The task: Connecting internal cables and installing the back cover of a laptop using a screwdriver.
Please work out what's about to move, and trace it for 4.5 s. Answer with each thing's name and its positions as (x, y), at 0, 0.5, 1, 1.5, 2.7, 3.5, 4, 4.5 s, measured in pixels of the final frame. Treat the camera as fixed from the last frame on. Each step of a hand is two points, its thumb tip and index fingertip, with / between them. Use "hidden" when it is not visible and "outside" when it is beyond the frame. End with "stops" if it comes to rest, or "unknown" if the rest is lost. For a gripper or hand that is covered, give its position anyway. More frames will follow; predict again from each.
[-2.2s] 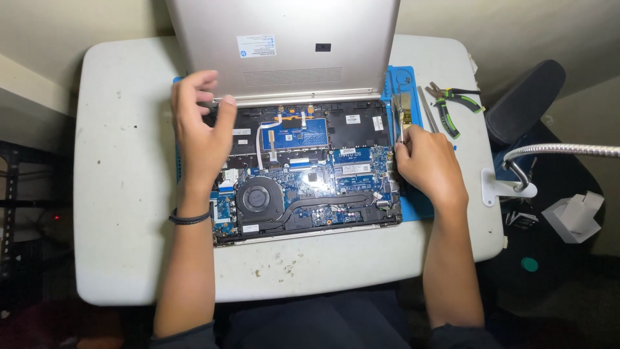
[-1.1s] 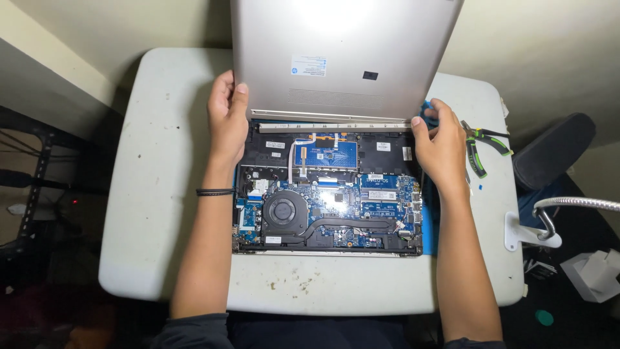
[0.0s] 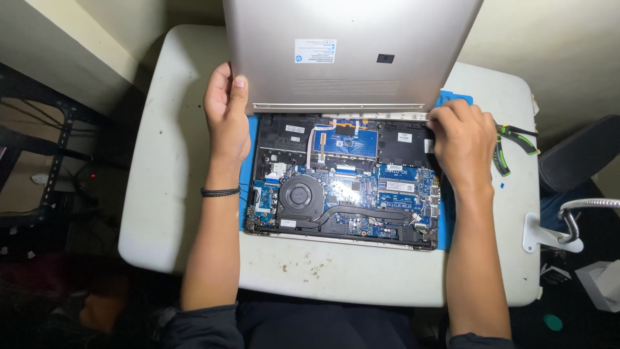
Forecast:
silver laptop back cover: (347, 50) (361, 62) (381, 96) (356, 159) (346, 176) (347, 176) (353, 174) (376, 157)
silver HP laptop: (344, 182) (344, 182) (344, 182) (344, 182) (344, 182) (344, 182) (340, 182) (355, 164)
left hand: (240, 77)/(243, 63) (248, 81)/(253, 69) (265, 104)/(271, 96) (265, 130)/(250, 148) (265, 131)/(239, 163) (270, 132)/(247, 147) (266, 115)/(250, 133) (253, 87)/(236, 109)
right hand: (438, 118)/(434, 123) (461, 126)/(457, 125) (487, 105)/(475, 100) (446, 166)/(444, 132) (423, 172)/(437, 150) (421, 156)/(452, 174) (446, 136)/(450, 154) (512, 140)/(516, 165)

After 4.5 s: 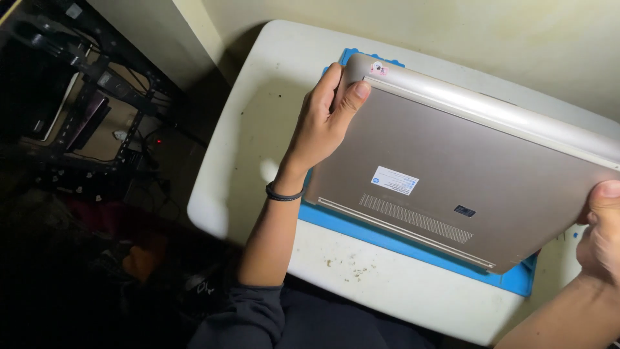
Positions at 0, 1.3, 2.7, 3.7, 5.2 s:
silver laptop back cover: (446, 174) (463, 177) (437, 189) (463, 179) (488, 137)
silver HP laptop: (446, 174) (475, 167) (437, 204) (463, 191) (495, 153)
left hand: (363, 85)/(337, 103) (361, 132)/(352, 124) (340, 123)/(363, 103) (342, 115)/(354, 139) (351, 108)/(353, 79)
right hand: (603, 186)/(601, 214) outside (550, 204)/(527, 180) (590, 241)/(528, 193) outside

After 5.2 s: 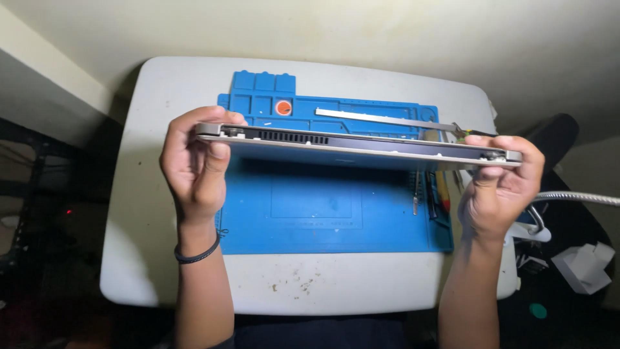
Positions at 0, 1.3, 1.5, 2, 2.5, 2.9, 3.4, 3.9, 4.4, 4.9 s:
silver laptop back cover: (358, 137) (365, 118) (351, 164) (344, 178) (350, 175) (353, 170) (353, 170) (348, 165) (342, 149) (333, 148)
silver HP laptop: (358, 153) (359, 142) (356, 184) (345, 195) (353, 194) (355, 188) (355, 186) (354, 183) (348, 181) (335, 160)
long silver hinge cover strip: (386, 119) (386, 119) (386, 119) (386, 119) (386, 119) (386, 119) (385, 119) (390, 106) (369, 167) (355, 171)
left hand: (221, 144)/(218, 113) (263, 158)/(257, 145) (273, 164)/(272, 151) (266, 160)/(275, 151) (280, 186)/(283, 175) (278, 186)/(276, 176) (276, 181)/(273, 175) (286, 196)/(257, 163) (281, 187)/(228, 144) (281, 179)/(232, 148)
right hand: (491, 168)/(503, 142) (420, 173)/(428, 164) (409, 173)/(422, 156) (409, 164)/(408, 153) (425, 168)/(417, 156) (430, 168)/(418, 154) (411, 131)/(408, 114) (418, 118)/(411, 113) (431, 173)/(411, 161) (416, 168)/(404, 162)

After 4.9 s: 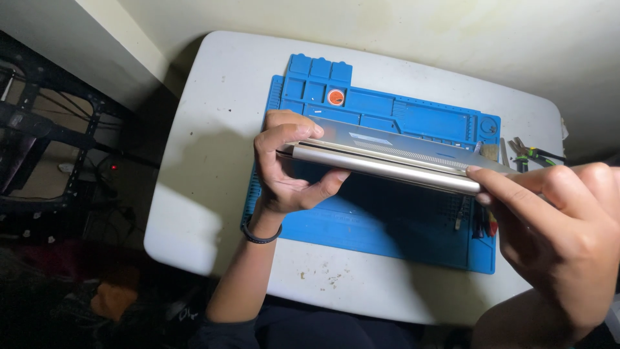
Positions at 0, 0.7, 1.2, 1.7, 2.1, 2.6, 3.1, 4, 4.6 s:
silver laptop back cover: (407, 147) (408, 147) (410, 144) (412, 140) (409, 138) (413, 146) (414, 145) (399, 140) (394, 139)
long silver hinge cover strip: (426, 175) (429, 174) (438, 171) (441, 162) (436, 155) (478, 78) (520, 115) (418, 156) (409, 163)
left hand: (342, 171)/(303, 133) (337, 167)/(312, 134) (328, 161)/(314, 133) (330, 159)/(313, 130) (330, 159)/(311, 126) (331, 161)/(302, 117) (331, 160)/(310, 124) (330, 161)/(307, 118) (330, 162)/(315, 130)
right hand: (488, 181)/(474, 172) (485, 185)/(472, 171) (480, 182)/(473, 169) (484, 168)/(465, 150) (488, 165)/(467, 148) (515, 127)/(477, 123) (514, 117)/(490, 93) (445, 149)/(431, 148) (428, 167)/(413, 148)

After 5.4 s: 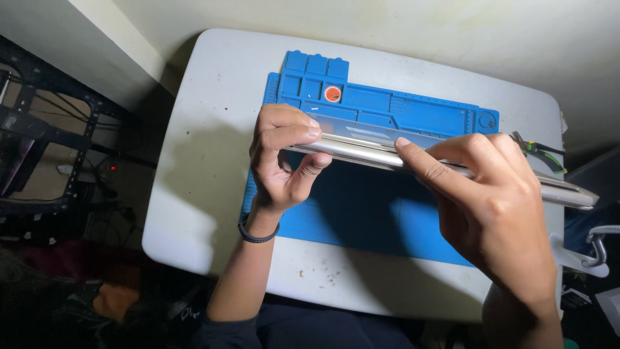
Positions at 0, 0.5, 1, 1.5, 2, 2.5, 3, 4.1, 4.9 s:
silver laptop back cover: (389, 134) (397, 135) (396, 133) (396, 135) (396, 135) (415, 138) (429, 139) (435, 140) hidden
silver HP laptop: (402, 158) (404, 159) (403, 158) (400, 160) (399, 158) (418, 161) (426, 158) (431, 159) (386, 158)
left hand: (322, 156)/(314, 136) (323, 146)/(316, 132) (321, 148)/(313, 130) (309, 138)/(307, 136) (333, 158)/(318, 136) (330, 154)/(324, 130) (344, 154)/(329, 136) (334, 153)/(295, 112) (310, 88)/(302, 93)
right hand: (442, 162)/(401, 143) (418, 154)/(408, 145) (435, 146)/(409, 145) (405, 161)/(404, 148) (403, 150)/(402, 149) (439, 174)/(452, 155) (476, 182)/(491, 168) (554, 192)/(614, 156) (494, 126)/(497, 120)

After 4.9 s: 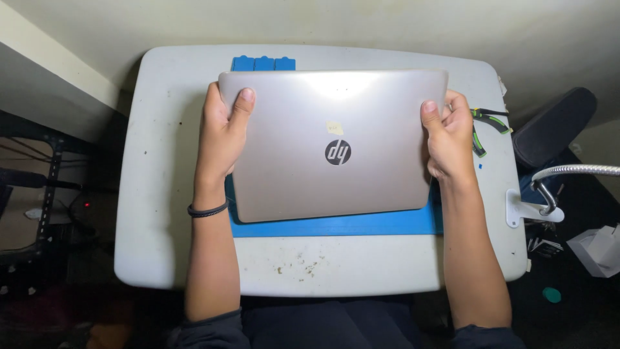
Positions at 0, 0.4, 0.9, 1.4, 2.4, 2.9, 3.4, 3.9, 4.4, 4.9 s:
silver laptop back cover: hidden hidden hidden hidden (336, 155) (333, 159) (332, 167) stops
silver HP laptop: (334, 145) (331, 149) (349, 124) (345, 122) (336, 160) (333, 162) (332, 171) stops
long silver hinge cover strip: hidden hidden (363, 88) (357, 89) (337, 220) (332, 223) (333, 228) stops
left hand: (246, 90)/(242, 96) (248, 99)/(245, 105) (189, 106)/(214, 109) (211, 114)/(232, 118) (261, 152)/(264, 122) (273, 149)/(268, 126) (279, 153)/(270, 133) (281, 158)/(271, 135) stops
right hand: (429, 99)/(432, 94) (424, 105)/(418, 103) (523, 111)/(531, 71) (497, 116)/(442, 122) (408, 155)/(421, 123) (405, 151)/(426, 127) (403, 155)/(419, 135) (434, 158)/(432, 152) (431, 159)/(437, 160) (444, 150)/(445, 153)

